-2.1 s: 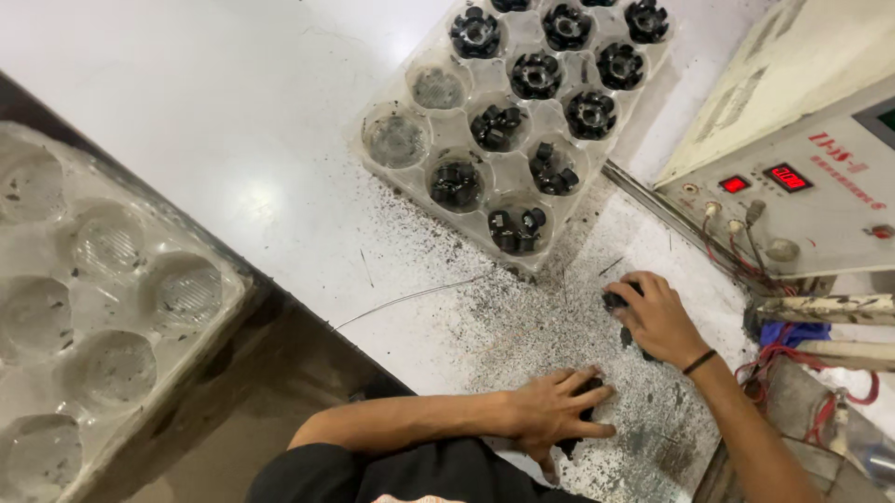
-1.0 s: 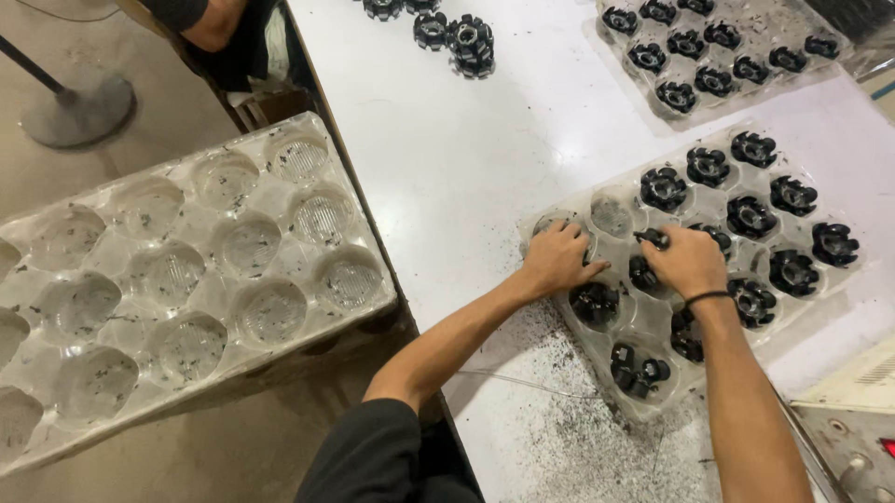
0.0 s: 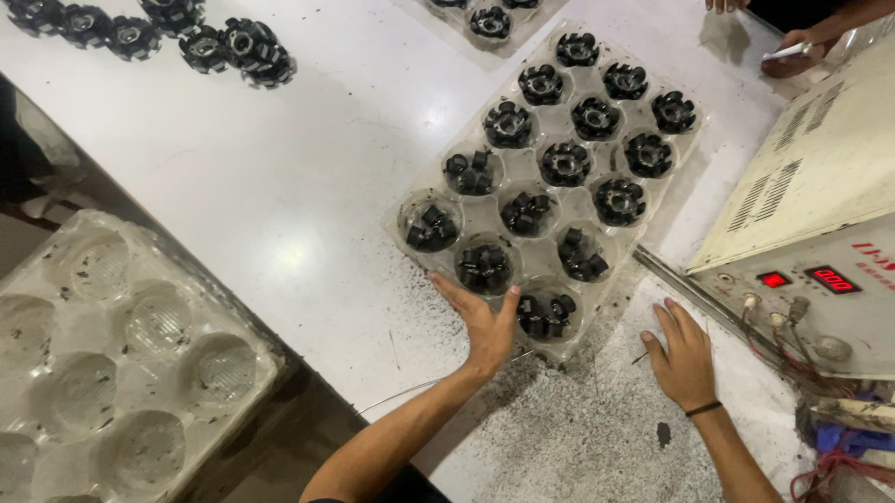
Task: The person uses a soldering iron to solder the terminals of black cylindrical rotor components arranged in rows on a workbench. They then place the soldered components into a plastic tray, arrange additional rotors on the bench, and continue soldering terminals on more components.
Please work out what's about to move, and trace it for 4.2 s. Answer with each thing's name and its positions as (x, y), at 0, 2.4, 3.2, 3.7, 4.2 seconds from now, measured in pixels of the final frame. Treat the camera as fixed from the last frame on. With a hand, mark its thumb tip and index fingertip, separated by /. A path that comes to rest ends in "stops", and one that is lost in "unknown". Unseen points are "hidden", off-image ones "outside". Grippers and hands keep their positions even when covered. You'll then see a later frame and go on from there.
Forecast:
clear plastic tray of rotors: (552, 182) (587, 102) stops
left hand: (519, 287)/(435, 275) (567, 342)/(561, 295) (278, 52)/(226, 39) outside (224, 33)/(194, 29)
right hand: (639, 331)/(658, 299) outside (458, 362)/(463, 311) (492, 407)/(486, 372) (483, 399)/(482, 360)

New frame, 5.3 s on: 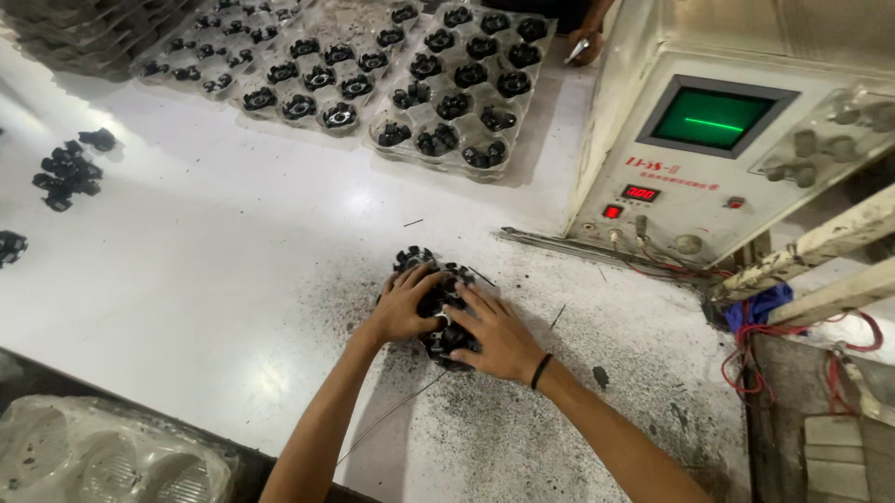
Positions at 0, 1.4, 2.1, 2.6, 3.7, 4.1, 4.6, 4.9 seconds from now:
black rotor: hidden (592, 340) (662, 291) (673, 292) stops
black rotor: hidden (594, 442) (645, 342) (654, 346) (662, 341) (670, 338) stops
black rotor: hidden (496, 300) (496, 300) (493, 300) (645, 394) (651, 393) (655, 389) (668, 393)
black rotor: hidden hidden hidden hidden (503, 315) (529, 356) (633, 489) (645, 465)
left hand: (440, 318)/(444, 269) (573, 433)/(591, 410) (649, 320)/(655, 299) (556, 318)/(538, 291) (624, 364)/(630, 328) (524, 394)/(530, 369) (622, 422)/(635, 396) (588, 399)/(589, 361)
right hand: (450, 353)/(446, 309) (596, 403)/(602, 386) (629, 370)/(647, 357) (696, 406)/(701, 374) (615, 425)/(643, 411) (622, 420)/(643, 409) outside/(628, 496) (611, 489)/(643, 478)

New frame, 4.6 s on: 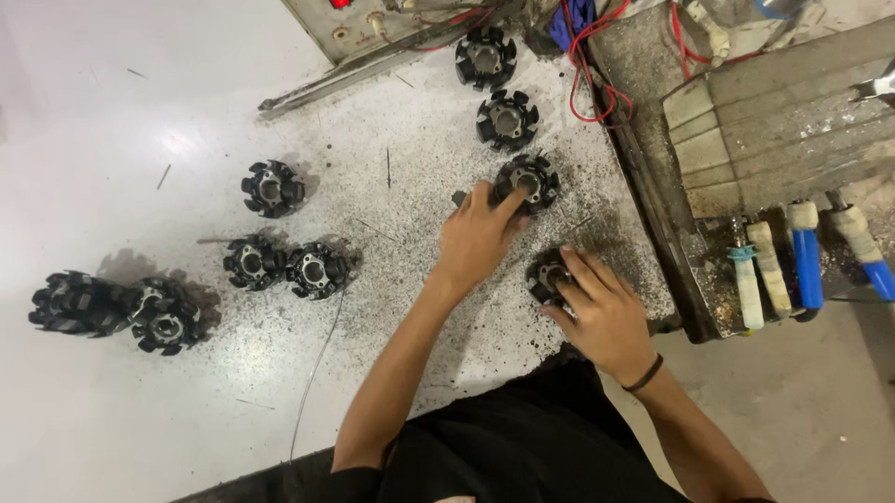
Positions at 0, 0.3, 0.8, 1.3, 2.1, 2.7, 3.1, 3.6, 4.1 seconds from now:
black rotor: (557, 278) (557, 251) (550, 246) (549, 245) (555, 250) stops
black rotor: (316, 270) (316, 270) (348, 260) (568, 318) (575, 312) (581, 307) stops
black rotor: (253, 261) (253, 261) (253, 261) (253, 261) (286, 258) (439, 155) (437, 117) (441, 86) (434, 89)
black rotor: (271, 189) (271, 189) (271, 189) (271, 189) (271, 189) (299, 189) (463, 218) (445, 157) (454, 154)
left hand: (524, 224)/(522, 191) (481, 230)/(460, 195) (384, 283)/(368, 267) (543, 298)/(550, 259) (336, 263)/(304, 259) (349, 199)/(313, 183) (450, 202)/(449, 183) (455, 122)/(446, 93) (330, 203)/(281, 179)
right hand: (545, 311)/(559, 281) (543, 286)/(564, 257) (540, 282)/(555, 256) (564, 356)/(572, 324) (529, 287)/(534, 258) (450, 191)/(460, 164) (488, 204)/(468, 179) (454, 187)/(472, 160) (498, 208)/(504, 171)

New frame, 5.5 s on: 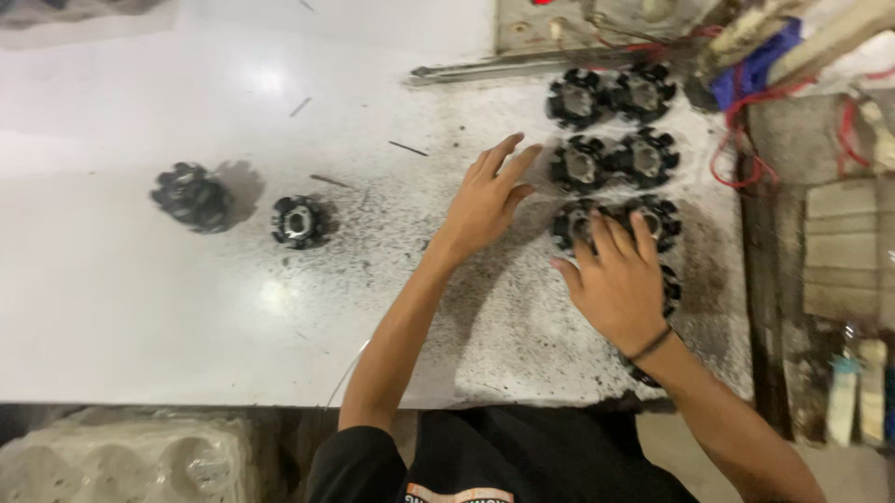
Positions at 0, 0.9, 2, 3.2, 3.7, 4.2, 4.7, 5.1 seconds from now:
black rotor: (298, 221) (579, 301) (581, 289) (579, 282) stops
black rotor: (183, 191) (183, 191) (289, 193) (586, 352) stops
black rotor: hidden hidden hidden (343, 216) (513, 270) (506, 172) (504, 168) (504, 158)
black rotor: hidden hidden hidden hidden (349, 210) (519, 278) (509, 233) (505, 225)
left hand: (519, 193)/(523, 154) (550, 276)/(569, 241) (319, 203)/(287, 199) (381, 224)/(347, 211) (438, 247)/(420, 225) (516, 312)/(514, 276) (495, 197)/(491, 163) (443, 241)/(441, 240)
right hand: (560, 262)/(585, 246) (580, 341)/(583, 312) (567, 318)/(586, 294) (573, 364)/(590, 329) (514, 306)/(528, 275) (535, 216)/(522, 191) (501, 268)/(521, 238) (721, 336)/(742, 327)

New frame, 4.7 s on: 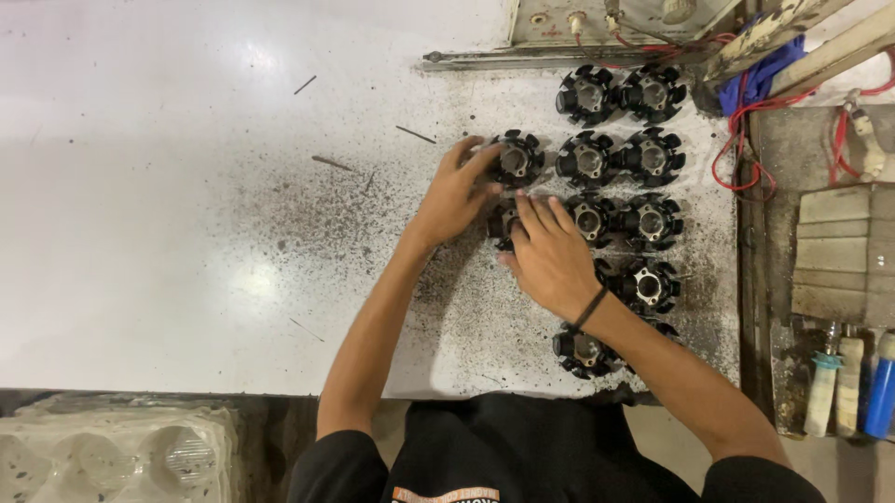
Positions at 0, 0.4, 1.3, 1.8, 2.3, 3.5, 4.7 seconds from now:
soldering iron with white handle and teal collar: (822, 381) (822, 381) (687, 394) (717, 413) (725, 472) (741, 402) (754, 342)
thin solder wire: (394, 301) (394, 301) (565, 369) (668, 410) (615, 362) (627, 301) hidden
left hand: (497, 190)/(495, 155) (443, 231)/(441, 230) (660, 410)/(673, 410) (641, 401)/(668, 399) (593, 365)/(613, 354) (588, 310)/(614, 295) (624, 263)/(648, 246)
right hand: (502, 261)/(522, 231) (712, 334)/(733, 326) (670, 410)/(690, 407) (718, 453)/(697, 382) (711, 473)/(704, 445) (733, 406)/(720, 379) (755, 345)/(741, 328)

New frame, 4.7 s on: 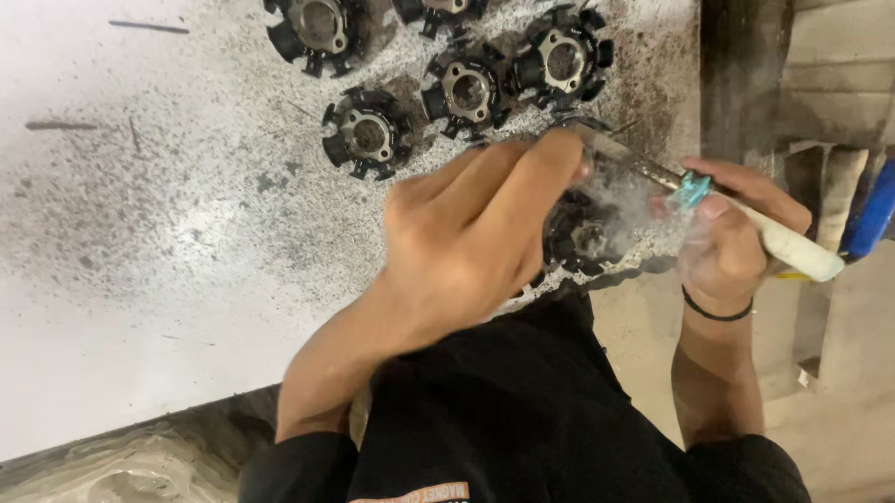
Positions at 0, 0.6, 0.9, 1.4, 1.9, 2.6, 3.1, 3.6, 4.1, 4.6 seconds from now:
soldering iron with white handle and teal collar: (713, 203) (695, 169) (711, 131) (706, 42) (697, 12) outside outside outside outside outside
thin solder wire: hidden (557, 97) (552, 94) outside outside (453, 163) (406, 266) (410, 271) (388, 283) (389, 296)
left hand: (522, 168)/(546, 140) (523, 126)/(538, 96) (533, 108)/(545, 79) outside (499, 10)/outside unknown
right hand: (714, 202)/(700, 174) (673, 156)/(672, 124) (691, 121)/(683, 92) (703, 45)/(684, 18) (682, 6)/outside outside outside outside outside outside

